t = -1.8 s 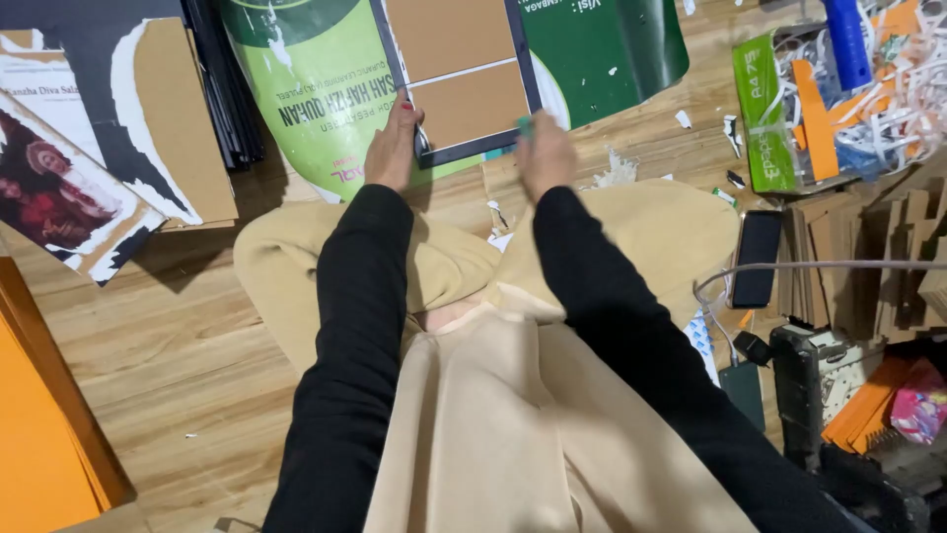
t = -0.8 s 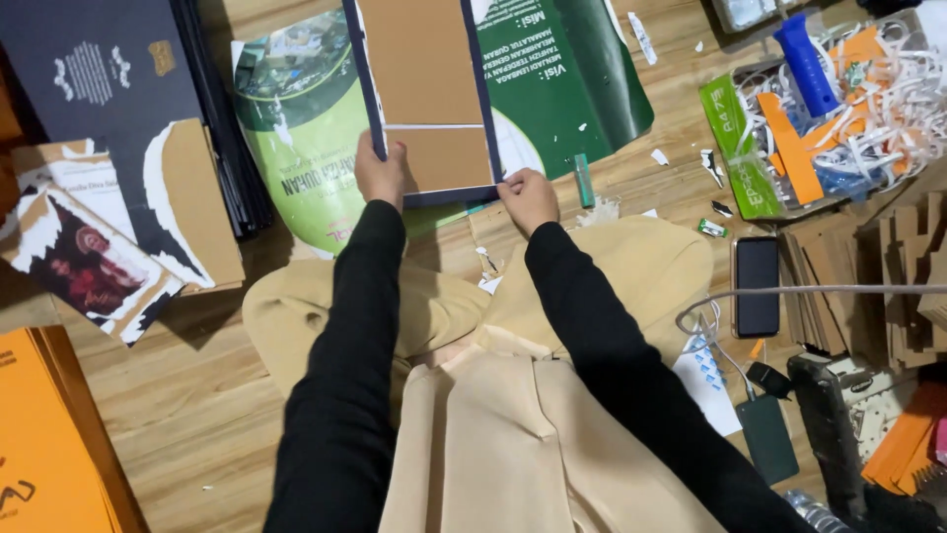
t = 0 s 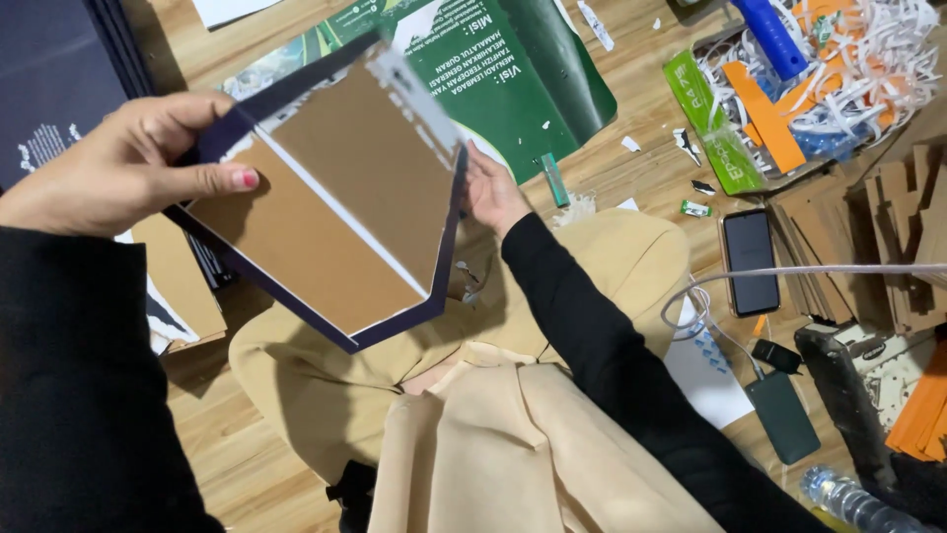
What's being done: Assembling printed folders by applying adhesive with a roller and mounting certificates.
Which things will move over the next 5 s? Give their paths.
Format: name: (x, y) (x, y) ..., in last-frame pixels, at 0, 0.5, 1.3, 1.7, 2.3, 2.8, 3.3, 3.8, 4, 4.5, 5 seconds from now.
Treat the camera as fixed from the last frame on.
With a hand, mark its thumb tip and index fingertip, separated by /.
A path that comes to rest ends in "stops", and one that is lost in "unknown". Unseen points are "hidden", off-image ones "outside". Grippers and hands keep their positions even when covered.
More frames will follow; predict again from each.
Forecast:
navy folder cover with cardboard panels: (340, 185) (365, 177) (351, 191) (355, 176) (362, 188) (352, 192) stops
small green lighter: (555, 179) (555, 179) (498, 125) (506, 116) (519, 101) (453, 61) (443, 65) (498, 122) (498, 151) (516, 178) (459, 88)
left hand: (244, 186)/(276, 138) (249, 188)/(232, 158) (479, 129)/(492, 120) (479, 171)/(499, 112) (505, 169)/(496, 125) (498, 163)/(484, 126) (496, 164)/(481, 128) (484, 159)/(477, 129) (483, 159)/(479, 116) (474, 161)/(477, 119) (474, 165)/(474, 112)
right hand: (472, 148)/(459, 151) (504, 155)/(529, 135) (495, 165)/(504, 137) (560, 176)/(569, 146) (512, 114)/(515, 94) (470, 79)/(464, 64) (464, 85)/(457, 68) (509, 140)/(504, 126) (516, 163)/(510, 152) (536, 188)/(528, 180) (482, 104)/(473, 91)

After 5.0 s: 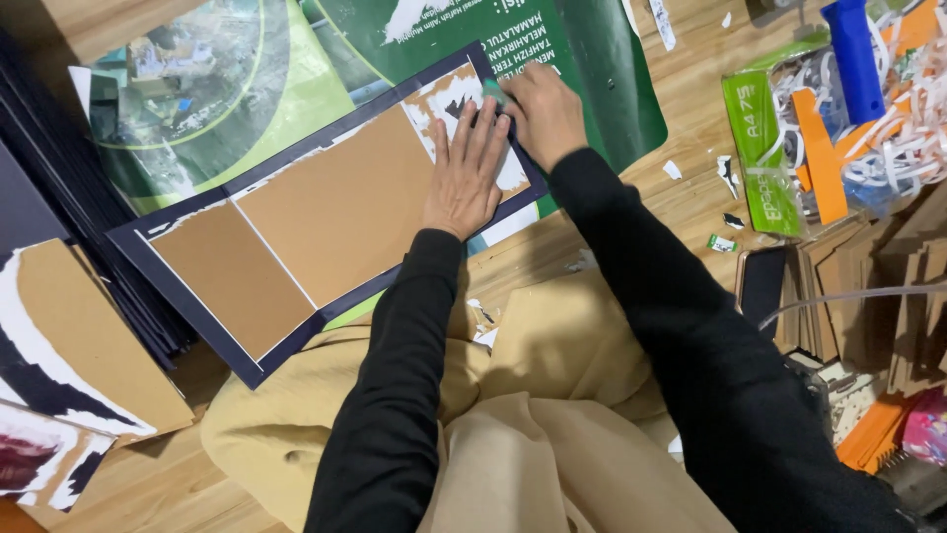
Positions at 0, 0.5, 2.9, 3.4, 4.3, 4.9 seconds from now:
navy folder cover with cardboard panels: (333, 207) (327, 208) (455, 332) (284, 282) (166, 253) (48, 268)
small green lighter: (496, 93) (516, 145) (597, 155) stops
bunch of torn cardboard pieces with photo: (41, 456) (41, 456) (41, 456) (41, 456) (41, 456) outside
left hand: (492, 180)/(503, 116) (489, 171)/(480, 106) (332, 530)/(196, 532) outside (165, 529)/outside (17, 479)/outside
right hand: (515, 106)/(506, 88) (526, 163)/(523, 151) (663, 391)/(658, 364) outside (267, 305)/(259, 278) (163, 311)/(175, 309)

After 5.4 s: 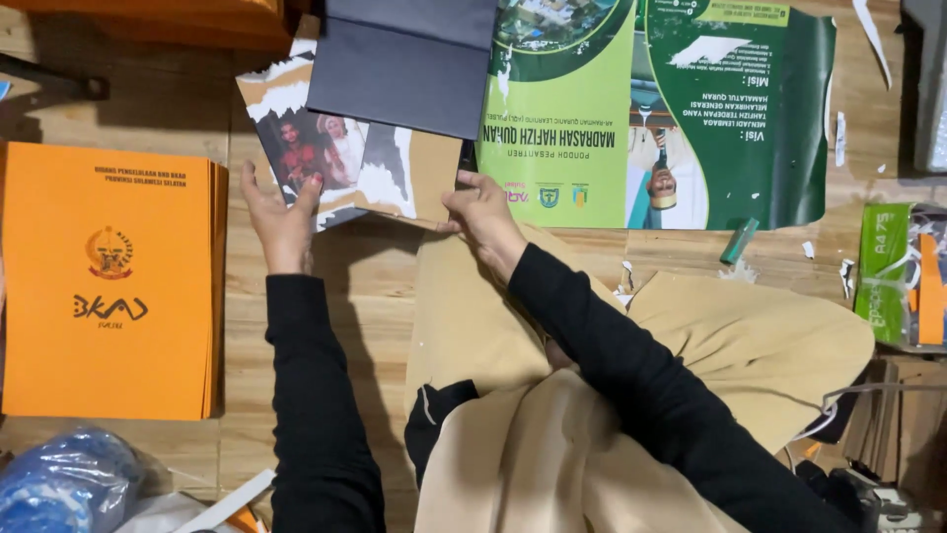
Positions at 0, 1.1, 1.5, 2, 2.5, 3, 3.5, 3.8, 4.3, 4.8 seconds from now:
bunch of torn cardboard pieces with photo: (326, 155) (396, 251) (439, 248) (429, 262) (365, 269) (304, 336) (341, 284) stops
cardboard piece with curved navy and white patch: (414, 175) (507, 246) (619, 204) (480, 274) (395, 270) (327, 335) (358, 294) stops
left hand: (316, 181)/(244, 166) (379, 303)/(353, 283) (410, 299)/(387, 281) (428, 311)/(407, 292) (346, 333)/(342, 324) (298, 416)/(295, 379) (427, 282)/(358, 279) (590, 267)/(558, 205) (596, 243)/(563, 183) (618, 243)/(605, 180)
right hand: (447, 198)/(462, 182) (531, 292)/(542, 259) (635, 256)/(648, 243) (518, 327)/(531, 301) (561, 285)/(563, 271) (745, 233)/(766, 223) (806, 245)/(833, 245) outside outside outside

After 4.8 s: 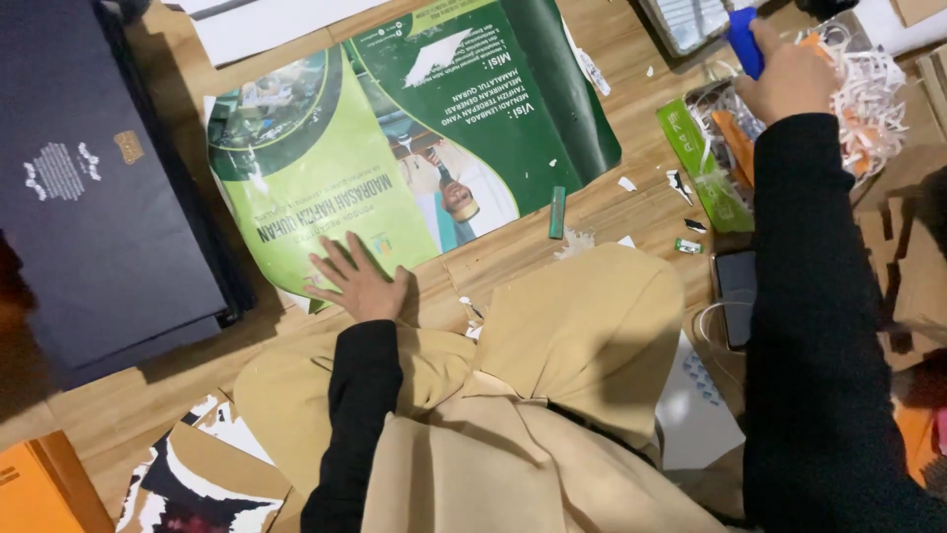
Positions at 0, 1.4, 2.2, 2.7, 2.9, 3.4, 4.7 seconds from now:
glue roller with blue handle: (746, 40) outside outside outside outside outside outside
left hand: (402, 273)/(348, 236) (399, 249)/(359, 219) (398, 250)/(362, 218) (394, 254)/(359, 223) (396, 253)/(359, 218) (391, 245)/(353, 213) (330, 137)/(306, 132)
right hand: (746, 80)/(761, 23) (489, 50)/outside (508, 67)/(488, 13) unknown

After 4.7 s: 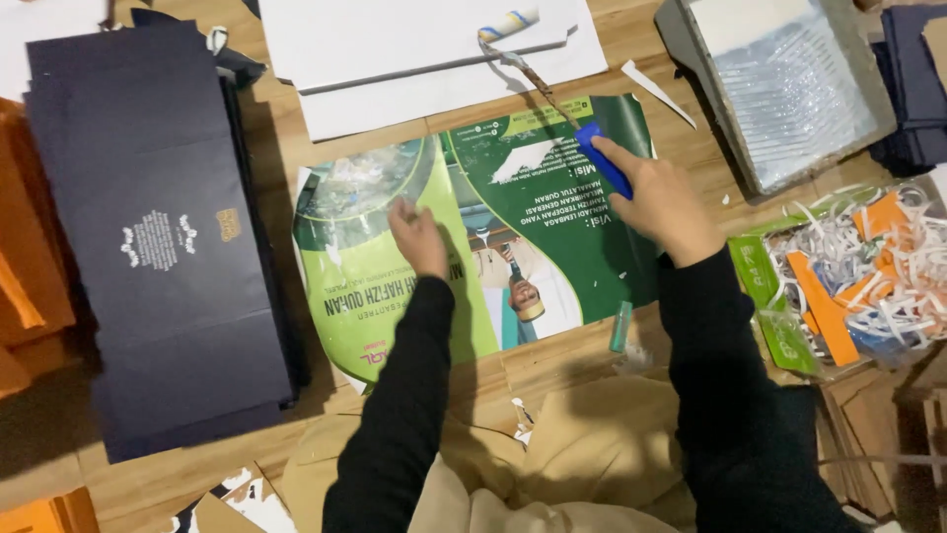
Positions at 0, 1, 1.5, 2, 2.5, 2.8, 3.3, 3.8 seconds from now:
glue roller with blue handle: (596, 148) (600, 178) (742, 242) (827, 201) (865, 202) (746, 237) (532, 157) (540, 169)
stack of white paper sheets: (436, 44) (418, 60) (450, 118) stops
left hand: (427, 211)/(403, 201) (385, 119)/(383, 129) (422, 222)/(429, 222) (431, 268)/(408, 238) (435, 270)/(406, 236) (434, 271)/(402, 236) stops
right hand: (619, 203)/(601, 146) (617, 231)/(603, 173) (737, 302)/(755, 230) (823, 238)/(842, 191) (868, 254)/(881, 194) (754, 290)/(758, 225) (561, 201)/(537, 146) (578, 203)/(540, 153)

